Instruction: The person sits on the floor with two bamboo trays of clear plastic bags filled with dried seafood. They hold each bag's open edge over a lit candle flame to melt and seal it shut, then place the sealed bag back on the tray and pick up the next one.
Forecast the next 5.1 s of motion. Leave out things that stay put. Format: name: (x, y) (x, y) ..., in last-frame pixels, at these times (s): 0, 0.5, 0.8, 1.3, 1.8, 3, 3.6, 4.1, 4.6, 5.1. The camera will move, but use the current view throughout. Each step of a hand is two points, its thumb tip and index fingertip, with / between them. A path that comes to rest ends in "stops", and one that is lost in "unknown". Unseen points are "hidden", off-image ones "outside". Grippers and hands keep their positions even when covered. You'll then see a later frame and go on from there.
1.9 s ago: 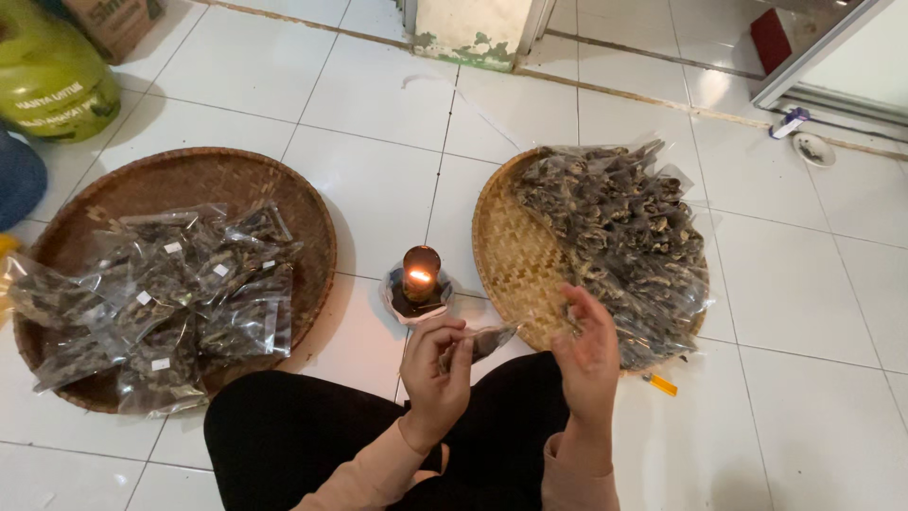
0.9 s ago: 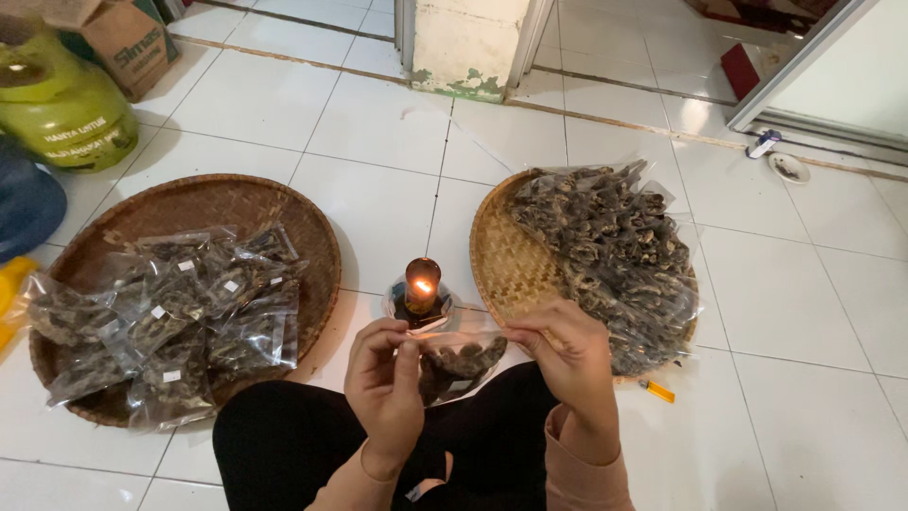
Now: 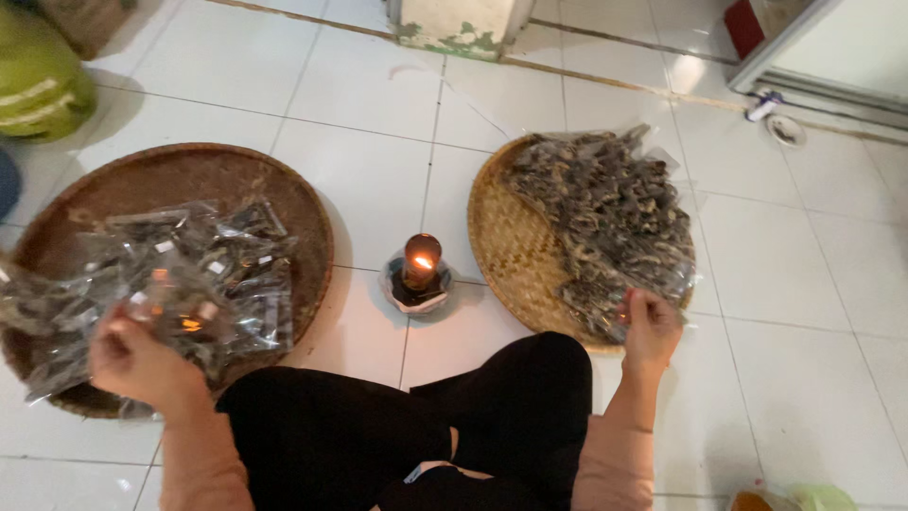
clear plastic bag of dried seafood: (177, 309) (137, 363) (114, 354) (68, 336) stops
clear plastic bag of dried seafood: (621, 315) (615, 324) (615, 324) (507, 364) (489, 350) (466, 352) (457, 349) (471, 371) (473, 357) (467, 345)
left hand: (114, 311)/(115, 295) (115, 350)/(85, 353) (430, 351)/(414, 329) (504, 364)/(508, 317) (500, 357)/(483, 307) (434, 314)/(435, 302) (424, 332)/(416, 298) (423, 316)/(412, 303) (440, 340)/(444, 315) (424, 336)/(438, 320)
right hand: (640, 290)/(633, 289) (594, 323)/(612, 325) (590, 311)/(592, 311) (543, 350)/(547, 328) (521, 312)/(520, 294) (521, 313)/(529, 301) (510, 319)/(498, 299) (526, 307)/(529, 299) (519, 333)/(522, 312) (522, 325)/(515, 317)

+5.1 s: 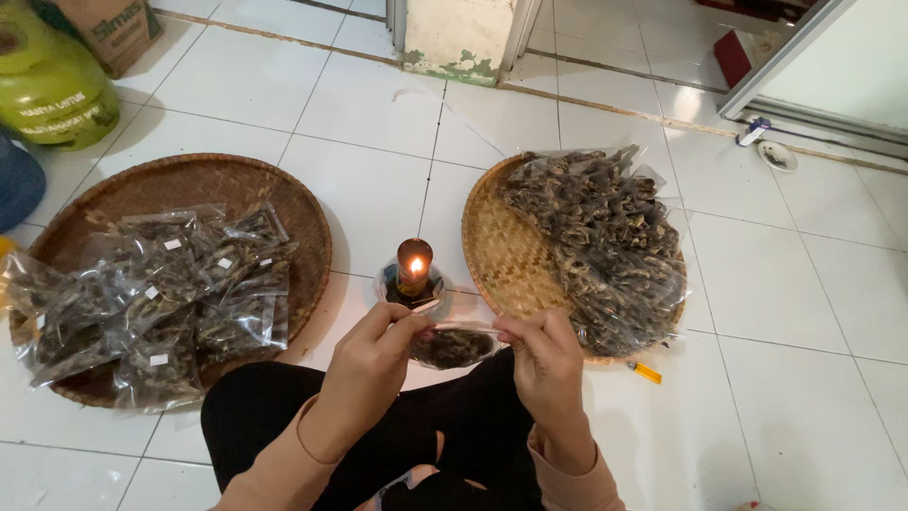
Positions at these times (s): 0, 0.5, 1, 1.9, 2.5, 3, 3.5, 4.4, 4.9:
clear plastic bag of dried seafood: (454, 346) (469, 363) (460, 373) (461, 365) (462, 396) (476, 362) (465, 385) (454, 377) (442, 377)
left hand: (412, 335)/(426, 319) (461, 348)/(461, 332) (453, 357)/(446, 347) (446, 359)/(453, 341) (456, 364)/(450, 363) (457, 356)/(456, 346) (435, 385)/(438, 375) (417, 379)/(393, 341) (435, 356)/(433, 354)
right hand: (509, 328)/(501, 319) (498, 336)/(493, 329) (494, 342)/(482, 338) (470, 347)/(463, 333) (495, 342)/(487, 340) (519, 343)/(515, 322) (485, 362)/(486, 354) (483, 358)/(484, 353) (450, 353)/(454, 350)

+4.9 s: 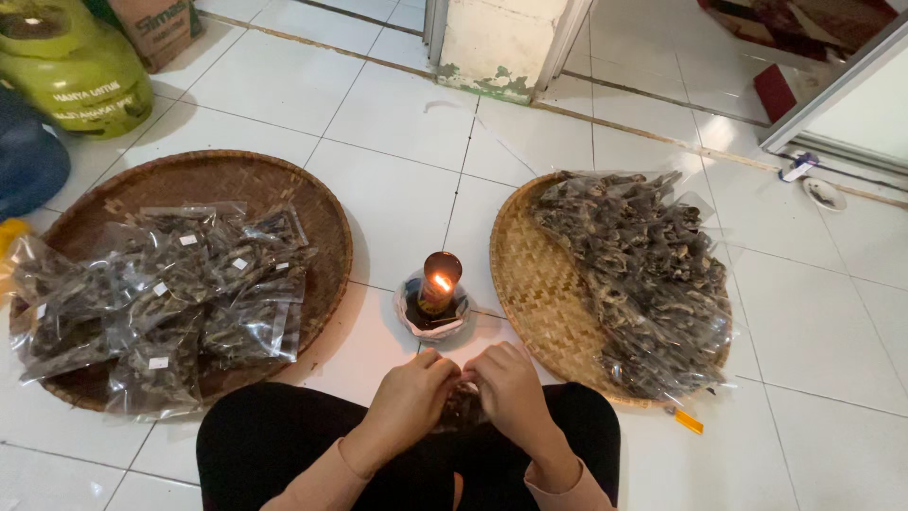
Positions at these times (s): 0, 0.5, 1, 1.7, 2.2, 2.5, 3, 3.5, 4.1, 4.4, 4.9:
clear plastic bag of dried seafood: (460, 405) (457, 409) (448, 379) (441, 372) (443, 367) (444, 365) (448, 360) (454, 357) (458, 354) (462, 354) (468, 351)
left hand: (454, 380)/(452, 378) (437, 352)/(437, 354) (417, 338)/(417, 341) (411, 332)/(412, 336) (416, 323)/(417, 328) (417, 318)/(417, 324) (420, 315)/(419, 319) (425, 315)/(422, 317) stops
right hand: (469, 378)/(475, 375) (464, 349)/(452, 350) (452, 321)/(446, 328) (448, 317)/(442, 320) (451, 309)/(445, 319) (454, 306)/(448, 316) (462, 303)/(455, 308) (470, 299)/(464, 302) (476, 300)/(469, 302) (481, 298)/(476, 300) (489, 296)/(485, 300)

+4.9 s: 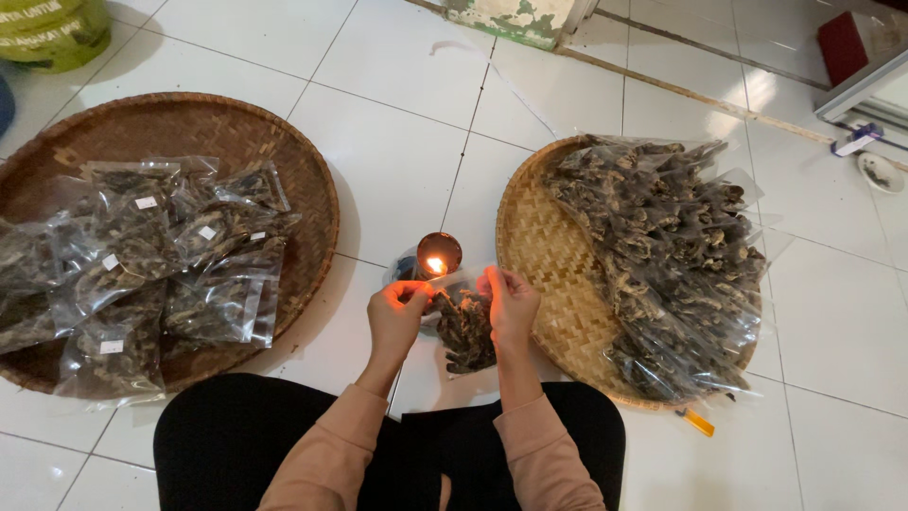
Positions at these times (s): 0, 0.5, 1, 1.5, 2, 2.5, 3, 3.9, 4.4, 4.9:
left hand: (426, 287)/(426, 287) (426, 289)/(426, 288) (426, 283)/(427, 284) (431, 279)/(433, 278) (435, 278)/(439, 276) (430, 278)/(434, 276) (426, 281)/(432, 278) (409, 285)/(412, 283) (406, 287)/(408, 285) (398, 291)/(399, 289)
right hand: (494, 268)/(489, 272) (497, 267)/(492, 271) (499, 265)/(494, 269) (508, 262)/(501, 267) (514, 261)/(505, 266) (513, 260)/(504, 265) (509, 260)/(500, 266) (488, 262)/(482, 263) (482, 263)/(477, 265) (474, 264)/(469, 267)

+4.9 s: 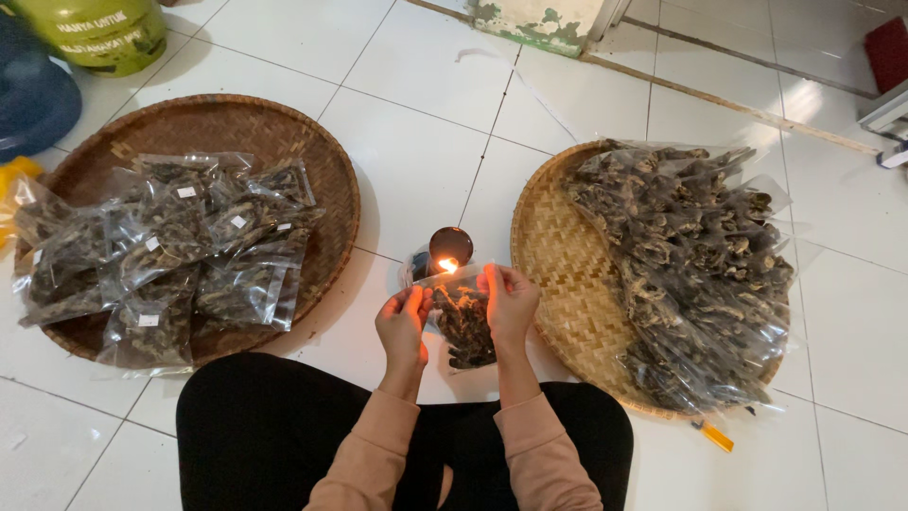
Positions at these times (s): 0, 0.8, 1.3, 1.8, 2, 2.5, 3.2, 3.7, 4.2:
clear plastic bag of dried seafood: (465, 322) (451, 326) (445, 330) (443, 335) (446, 332) (456, 327) (469, 323) (479, 321) (492, 320)
left hand: (416, 290)/(417, 288) (396, 299)/(398, 299) (390, 305)/(392, 304) (386, 310)/(388, 311) (392, 306)/(393, 307) (403, 299)/(405, 299) (423, 285)/(426, 286) (434, 283)/(437, 282) (450, 278)/(455, 278)
right hand: (492, 266)/(487, 269) (470, 269)/(463, 274) (463, 272)/(458, 278) (457, 273)/(453, 281) (463, 270)/(458, 276) (476, 266)/(470, 271) (498, 262)/(492, 265) (509, 261)/(503, 266) (526, 262)/(516, 272)

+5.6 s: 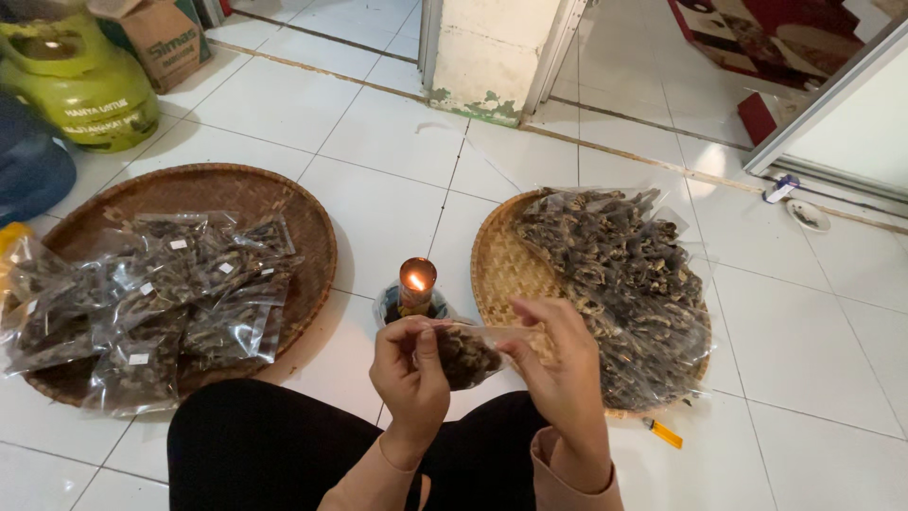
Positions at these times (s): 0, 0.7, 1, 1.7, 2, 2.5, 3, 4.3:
clear plastic bag of dried seafood: (465, 355) (471, 368) (460, 365) (455, 380) (444, 375) (432, 379) (339, 376) (323, 342)
left hand: (428, 329)/(425, 326) (431, 338)/(428, 321) (405, 326)/(416, 314) (424, 349)/(423, 335) (385, 324)/(413, 310) (392, 340)/(420, 321) (285, 345)/(305, 323) (305, 314)/(302, 297)
right hand: (503, 342)/(516, 309) (512, 334)/(507, 328) (511, 331)/(505, 328) (504, 336)/(495, 332) (511, 312)/(497, 311) (512, 314)/(481, 324) (386, 319)/(378, 306) (359, 300)/(355, 262)

